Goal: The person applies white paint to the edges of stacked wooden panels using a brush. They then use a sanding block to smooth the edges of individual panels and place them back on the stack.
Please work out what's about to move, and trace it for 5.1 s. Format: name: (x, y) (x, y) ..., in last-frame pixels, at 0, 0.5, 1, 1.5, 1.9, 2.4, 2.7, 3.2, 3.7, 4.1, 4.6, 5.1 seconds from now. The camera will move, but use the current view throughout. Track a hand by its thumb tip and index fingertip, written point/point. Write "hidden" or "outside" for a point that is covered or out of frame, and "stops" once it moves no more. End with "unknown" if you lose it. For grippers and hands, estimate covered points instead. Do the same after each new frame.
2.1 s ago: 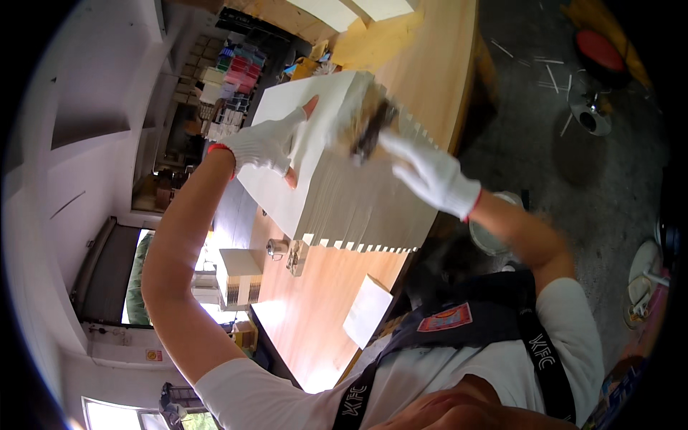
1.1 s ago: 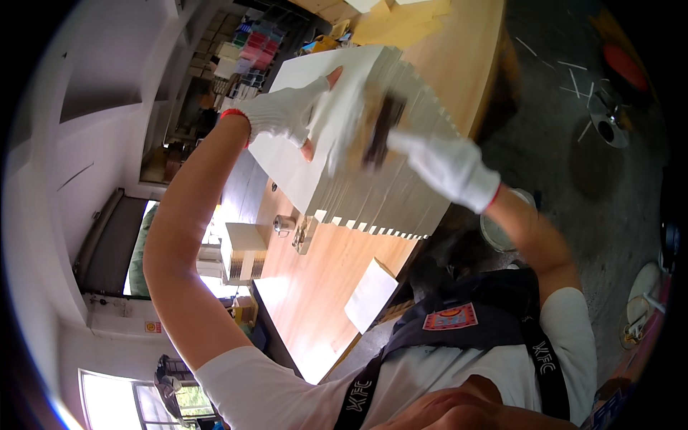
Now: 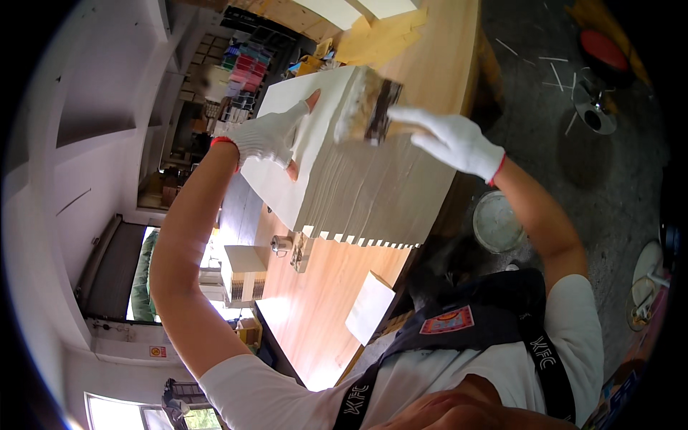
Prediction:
wide paint brush with wooden handle: (382, 112) (428, 123) (384, 225) (402, 140) (407, 139) (368, 183) (325, 251) (346, 243) (424, 66) (404, 98) (396, 156) (380, 226)
left hand: (287, 179)/(311, 93) (288, 180)/(311, 92) (290, 170)/(317, 92) (291, 175)/(314, 90) (288, 175)/(311, 91) (286, 179)/(308, 101) (291, 175)/(313, 96) (299, 171)/(323, 90) (289, 175)/(311, 95) (288, 179)/(313, 92) (285, 177)/(311, 93) (290, 168)/(317, 88)
right hand: (416, 137)/(395, 112) (455, 167)/(452, 122) (407, 245)/(389, 230) (446, 129)/(412, 143) (421, 179)/(424, 140) (387, 242)/(380, 193) (359, 286)/(336, 260) (392, 258)/(354, 253) (461, 88)/(432, 78) (449, 104)/(419, 102) (440, 146)/(408, 165) (421, 214)/(391, 235)

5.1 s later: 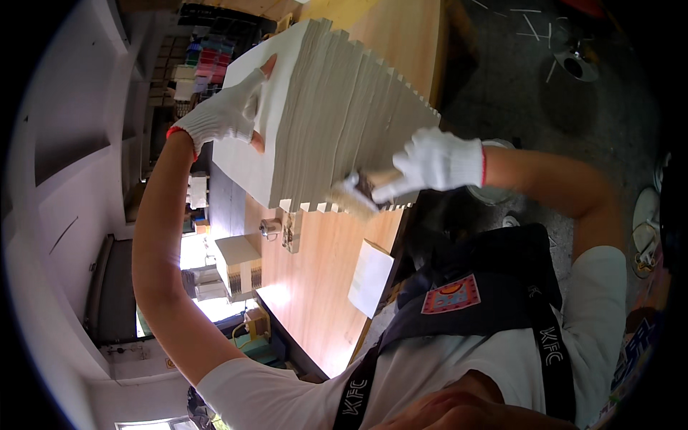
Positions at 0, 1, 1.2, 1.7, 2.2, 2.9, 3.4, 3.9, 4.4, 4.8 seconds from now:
wide paint brush with wooden handle: (363, 190) (390, 143) (357, 240) (362, 245) (366, 207) (333, 200) (403, 7) (381, 11) (353, 106) (362, 55)
left hand: (256, 146)/(271, 56) (253, 150)/(271, 59) (247, 154)/(263, 68) (247, 160)/(262, 79) (253, 150)/(267, 70) (257, 149)/(272, 66) (254, 150)/(268, 63) (255, 152)/(271, 65) (262, 147)/(274, 63) (257, 153)/(270, 68)
right hand: (405, 171)/(376, 199) (402, 185)/(400, 154) (392, 266)/(373, 230) (402, 269)/(376, 237) (392, 243)/(371, 199) (392, 181)/(351, 208) (454, 8)/outside (423, 4)/(396, 6) (400, 85)/(368, 110) (425, 51)/(376, 69)

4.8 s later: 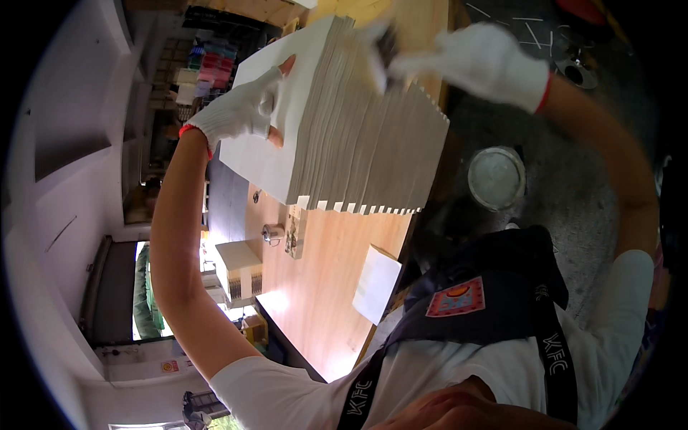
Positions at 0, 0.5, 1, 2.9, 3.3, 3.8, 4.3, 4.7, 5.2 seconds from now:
wide paint brush with wooden handle: (383, 56) (336, 175) (375, 81) (497, 176) (495, 183) stops
thick pad of white sheets: (273, 107) (273, 107) (273, 107) (273, 107) (273, 92) (274, 94) (270, 63) (310, 184) (341, 269)
left hand: (274, 148)/(290, 63) (275, 146)/(292, 58) (277, 148)/(297, 57) (247, 174)/(243, 158) (259, 172)/(254, 161) (266, 177)/(254, 158) (218, 143)/(238, 121) (208, 170)/(216, 169) (314, 308)/(318, 299)
right hand: (447, 54)/(400, 69) (393, 142)/(367, 166) (445, 75)/(415, 79) (494, 198)/(496, 175) (504, 215)/(505, 196) (500, 234)/(500, 222) (501, 235)/(500, 224) (448, 240)/(439, 229) (345, 236)/(342, 226)

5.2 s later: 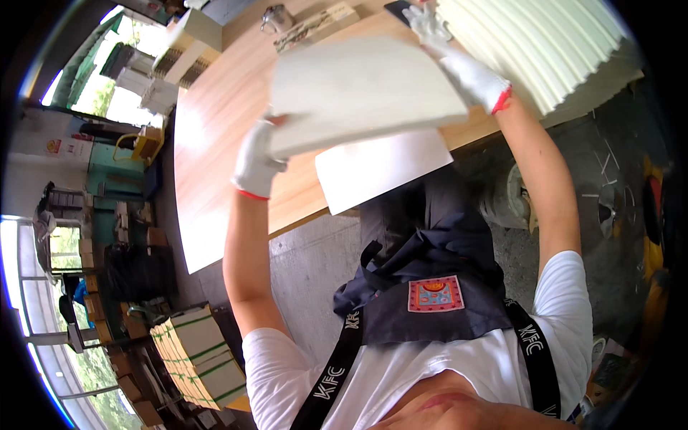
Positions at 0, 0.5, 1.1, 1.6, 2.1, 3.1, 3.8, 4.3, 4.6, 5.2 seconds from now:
thick pad of white sheets: (363, 91) (359, 109) (360, 110) (354, 113) (361, 106) (362, 119) (358, 107) stops
left hand: (267, 111)/(280, 105) (310, 157)/(308, 141) (318, 153)/(292, 138) (318, 168)/(309, 165) (302, 118)/(293, 117) (350, 205)/(327, 188) (343, 193)/(319, 171) (338, 197)/(322, 190) stops
right hand: (428, 58)/(414, 53) (407, 93)/(413, 96) (407, 90)/(421, 82) (423, 120)/(434, 95) (406, 84)/(421, 70) (355, 46)/(359, 32) (421, 106)/(428, 101) (430, 128)/(440, 105) (430, 128)/(439, 104) (424, 144)/(437, 105)

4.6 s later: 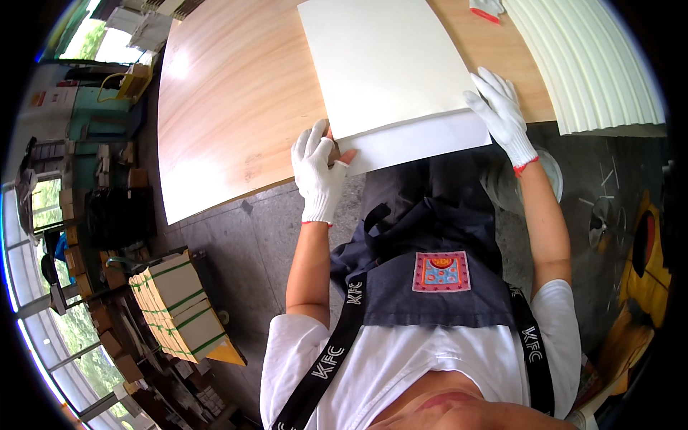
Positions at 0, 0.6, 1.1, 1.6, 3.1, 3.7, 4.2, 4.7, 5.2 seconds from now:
thick pad of white sheets: (387, 60) (387, 57) (396, 44) (395, 47) (384, 44) stops
printed paper strip with barcode: hidden hidden outside outside (402, 111) (403, 114) (395, 117) (409, 113) (388, 114)
spare white glove with red cuff: (486, 6) (486, 6) (486, 6) (486, 6) (486, 6) (486, 6) (486, 6) (483, 1) (447, 86)
left hand: (350, 155)/(333, 145) (347, 153)/(331, 143) (365, 160)/(357, 114) (368, 148)/(374, 105) (354, 114)/(351, 115) (364, 118)/(351, 112) (367, 115)/(430, 103) (373, 112)/(440, 110) (382, 115)/(429, 95)
right hand: (467, 98)/(477, 75) (456, 113)/(475, 75) (449, 123)/(471, 78) (442, 97)/(454, 65) (442, 100)/(443, 95) (443, 100)/(448, 97) (439, 97)/(450, 92) (475, 2)/outside (470, 113)/(461, 101)

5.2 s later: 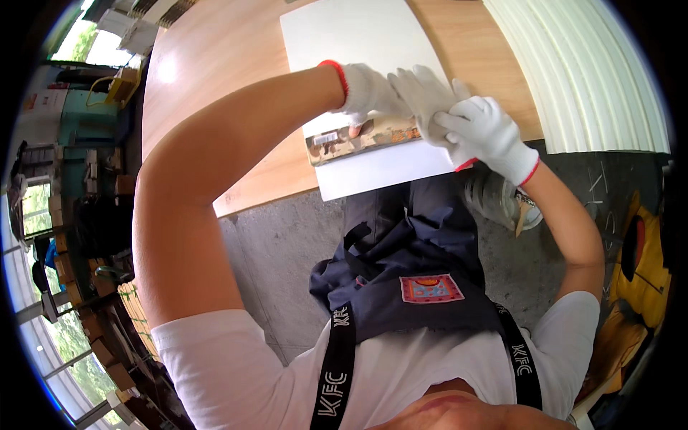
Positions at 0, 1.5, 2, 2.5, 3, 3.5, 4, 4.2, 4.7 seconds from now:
thick pad of white sheets: (360, 56) (360, 56) (360, 56) (360, 56) (360, 56) (360, 56) (364, 55) (343, 53) (205, 145)
printed paper strip with barcode: (371, 134) (379, 137) (378, 136) (379, 139) (383, 133) (385, 128) (387, 109) (365, 91) (231, 194)
spare white glove with red cuff: (432, 107) (463, 123) (415, 113) (455, 127) (516, 75) stops
left hand: (364, 136)/(413, 114) (349, 134)/(399, 119) (380, 152)/(428, 111) (373, 123)/(415, 116) (354, 131)/(419, 119) (329, 165)/(354, 156) (334, 106)/(340, 102) (298, 103)/(307, 100) (195, 208)/(197, 203)
right hand: (455, 135)/(446, 123) (465, 132)/(459, 127) (416, 152)/(417, 144) (455, 134)/(453, 117) (469, 120)/(464, 98) (464, 123)/(443, 109) (455, 48)/(456, 34) (420, 43)/(424, 32) (254, 130)/(260, 112)

